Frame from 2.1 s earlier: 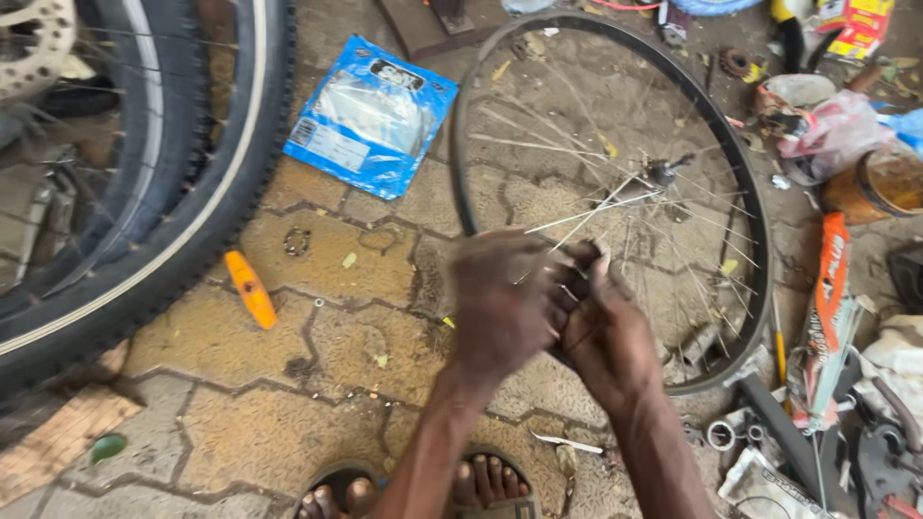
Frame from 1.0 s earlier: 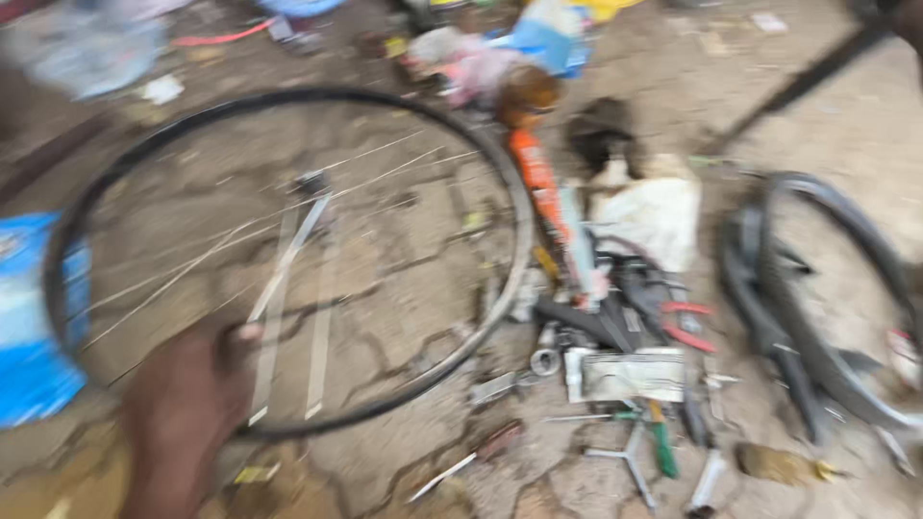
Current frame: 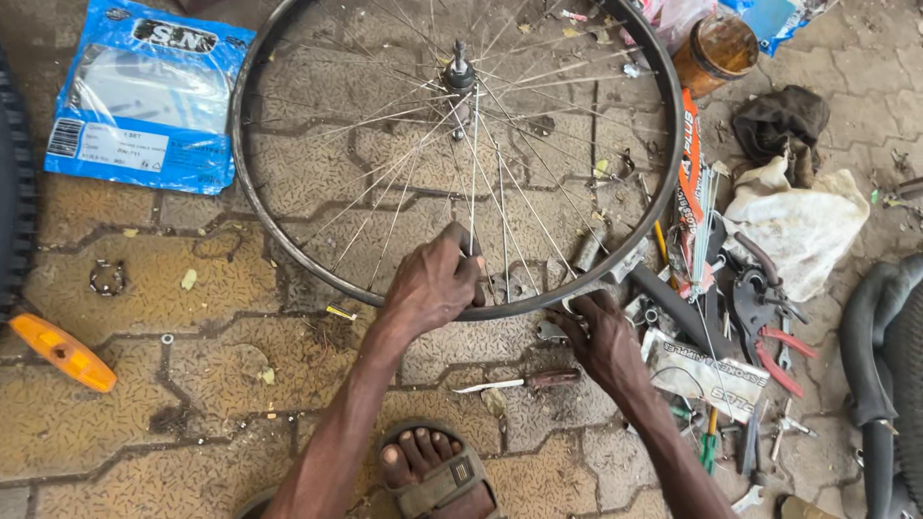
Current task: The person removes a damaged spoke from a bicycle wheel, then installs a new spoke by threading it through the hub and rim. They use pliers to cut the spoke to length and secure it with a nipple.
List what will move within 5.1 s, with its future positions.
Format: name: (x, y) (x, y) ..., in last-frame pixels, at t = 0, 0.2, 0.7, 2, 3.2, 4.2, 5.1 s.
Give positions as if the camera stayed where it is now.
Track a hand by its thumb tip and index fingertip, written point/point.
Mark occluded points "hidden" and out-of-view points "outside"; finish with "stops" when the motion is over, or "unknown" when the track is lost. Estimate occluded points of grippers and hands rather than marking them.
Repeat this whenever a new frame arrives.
bicycle wheel with black rim: (459, 127) (453, 127) (446, 132) (427, 132) (404, 138) stops
silver spoke: (473, 180) (480, 188) (488, 184) (504, 215) (480, 207) (465, 218) (470, 203)
left hand: (470, 255)/(463, 254) (483, 260)/(476, 257) (503, 265)/(503, 273) (515, 302)/(510, 286) (478, 157)/(477, 146) (424, 158)/(464, 132) (494, 311)/(484, 296)
right hand: (560, 316)/(568, 312) (564, 308)/(567, 306) (604, 228)/(606, 224) (484, 180)/(495, 166) (453, 193)/(467, 179) (450, 186)/(457, 173) (477, 214)/(467, 211)

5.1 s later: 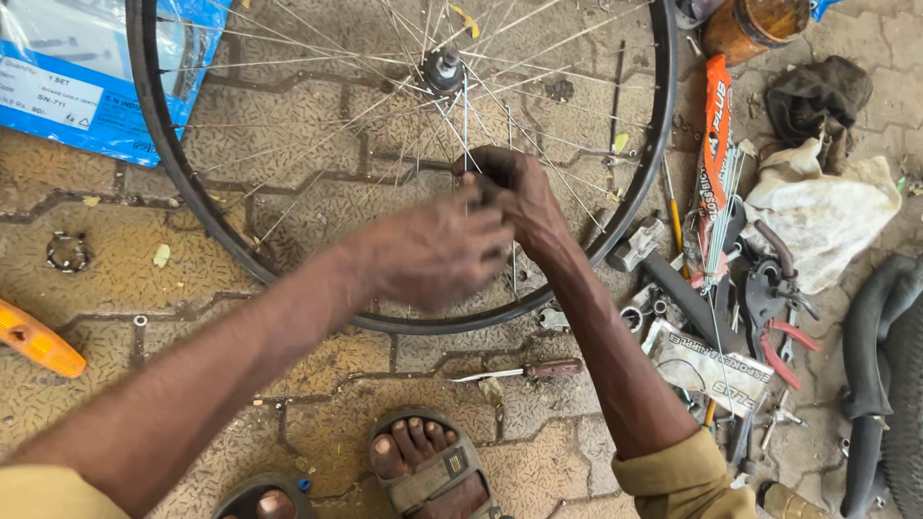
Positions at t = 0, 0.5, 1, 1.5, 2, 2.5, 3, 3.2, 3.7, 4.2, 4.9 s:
bicycle wheel with black rim: (402, 79) (411, 73) (343, 86) (345, 86) (353, 105) (335, 84) (339, 68) (333, 57) (347, 71) (327, 86) (322, 88)
silver spoke: (466, 159) (472, 152) (449, 154) (453, 149) (458, 154) (450, 145) (462, 70) (460, 74) (453, 86) (442, 132) (445, 132)
left hand: (486, 275)/(477, 258) (491, 315)/(519, 291) (542, 286)/(536, 263) (500, 259)/(533, 262) (547, 269)/(554, 264) (524, 256)/(538, 250) (572, 157)/(573, 165) (573, 116)/(554, 108) (553, 199)/(561, 190) (530, 247)/(524, 235) (536, 239)/(533, 234)
right hand: (473, 170)/(462, 166) (592, 159)/(593, 141) (596, 151)/(633, 127) (599, 141)/(626, 113) (639, 222)/(625, 217) (580, 223)/(576, 217) (540, 262)/(539, 255) (566, 266)/(566, 256) (605, 268)/(604, 253) (670, 196)/(663, 186) (685, 161)/(679, 152)

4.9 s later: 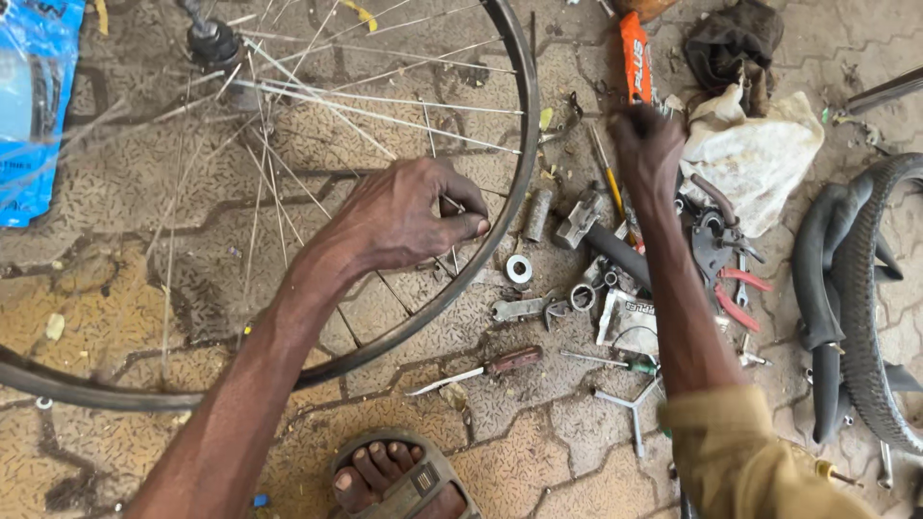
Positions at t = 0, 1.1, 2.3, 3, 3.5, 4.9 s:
bicycle wheel with black rim: (216, 108) (225, 113) (222, 109) (226, 109) (231, 111) (271, 146)
silver spoke: (363, 134) (376, 140) (369, 134) (368, 131) (374, 136) (415, 160)
small spoke nipple: hidden (557, 204) (540, 205) hidden hidden (561, 262)
left hand: (477, 229)/(475, 223) (487, 237)/(488, 225) (487, 221)/(482, 214) (488, 232)/(486, 222) (492, 217)/(481, 218) (527, 241)/(525, 247)
right hand: (618, 123)/(611, 115) (555, 207)/(553, 202) (544, 212)/(533, 198) (475, 270)/(467, 262) (434, 273)/(435, 267) (565, 270)/(583, 259)

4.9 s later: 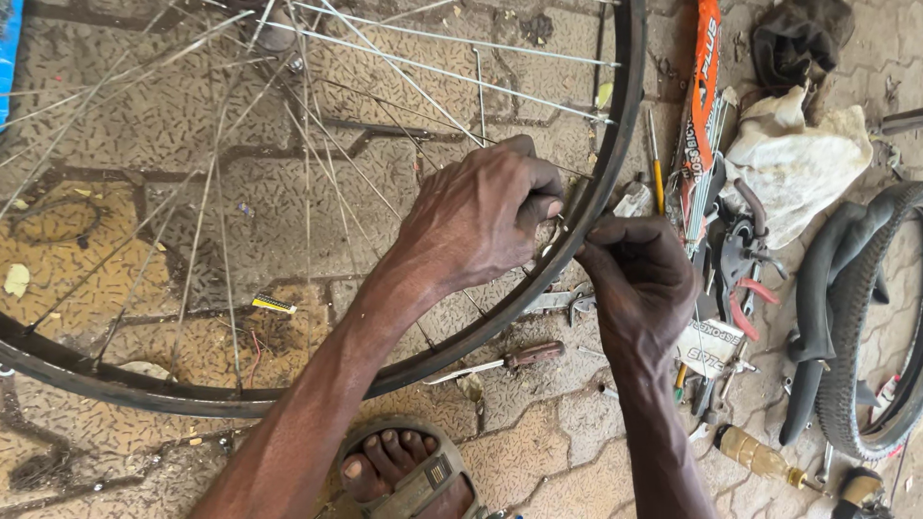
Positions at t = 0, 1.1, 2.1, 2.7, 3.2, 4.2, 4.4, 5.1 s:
bicycle wheel with black rim: (267, 58) (229, 45) (266, 46) (250, 42) (259, 38) (213, 3) outside (223, 28)
silver spoke: (433, 101) (403, 101) (393, 85) (395, 85) (395, 96) (334, 117) (333, 117) (367, 127)
small spoke nipple: (577, 238) (542, 224) hidden hidden hidden hidden hidden hidden
left hand: (542, 210)/(539, 216) (511, 212)/(520, 211) (503, 183)/(483, 190) (497, 186)/(488, 178) (495, 181)/(478, 196) (455, 215)/(437, 222) (451, 210)/(428, 225) (428, 176)/(398, 145)
right hand: (579, 246)/(601, 238) (548, 232)/(561, 222) (517, 204)/(518, 191) (511, 194)/(516, 188) (503, 214)/(507, 205) (487, 252)/(490, 249) (503, 231)/(497, 225) (575, 113)/(567, 117)

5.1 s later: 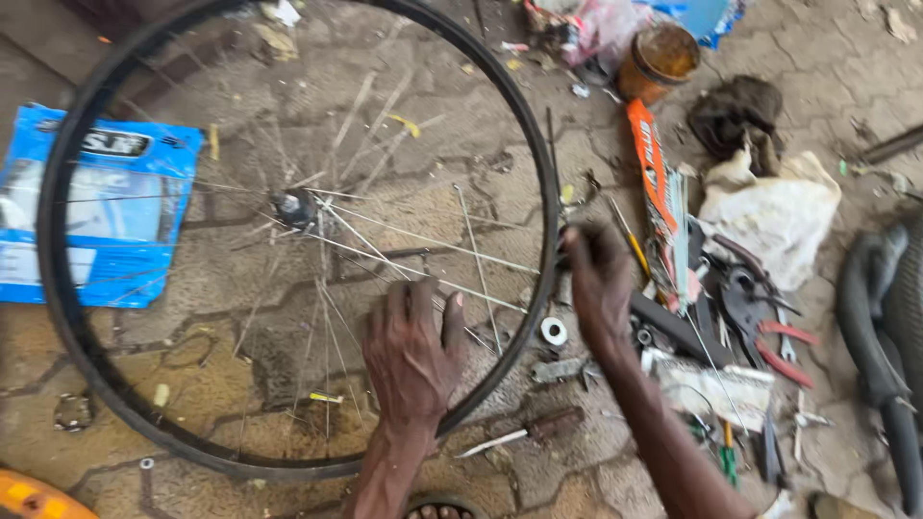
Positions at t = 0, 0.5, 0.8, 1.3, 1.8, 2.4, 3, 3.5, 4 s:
bicycle wheel with black rim: (300, 231) (270, 233) (273, 235) (281, 232) (276, 222) (279, 220) (300, 221) (303, 221) (289, 218)
silver spoke: (404, 274) (389, 257) (386, 266) (394, 277) (387, 267) (392, 264) (392, 282) (394, 256) (410, 246)
left hand: (456, 302)/(429, 282) (445, 317)/(400, 271) (432, 339)/(396, 282) (437, 342)/(403, 289) (434, 333)/(396, 276) (432, 324)/(397, 270) (417, 308)/(392, 285) (453, 315)/(445, 325) (489, 305)/(467, 327)
right hand: (569, 229)/(565, 232) (486, 119)/(519, 79) (484, 135)/(491, 127) (495, 156)/(506, 140) (476, 153)/(519, 105) (497, 135)/(539, 98) (543, 262)/(546, 258) (544, 228)/(526, 230) (558, 270)/(547, 274)

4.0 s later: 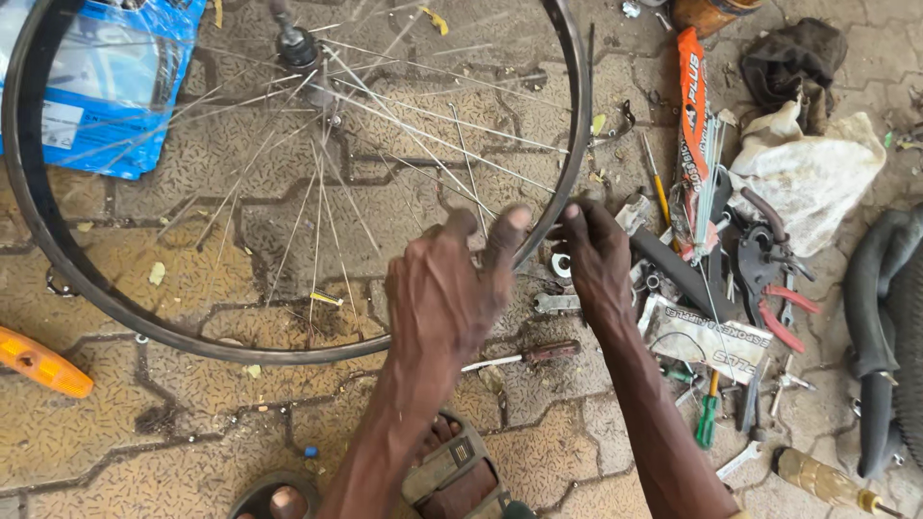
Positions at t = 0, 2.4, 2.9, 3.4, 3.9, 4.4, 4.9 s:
bicycle wheel with black rim: (298, 94) (265, 94) (253, 48) stops
bundle of dark spokes: hidden hidden (589, 162) (466, 186) (382, 193) (361, 248) (340, 247)
silver spoke: (425, 151) (337, 143) stops
single dark spoke: hidden hidden hidden (479, 182) (570, 210) (441, 147) (421, 121)
left hand: (503, 223)/(475, 247) (382, 236)/(342, 198) (375, 177)/(341, 136) (480, 155)/(493, 144) (414, 186)/(427, 175) (355, 202)/(373, 198) (312, 196)/(326, 175)

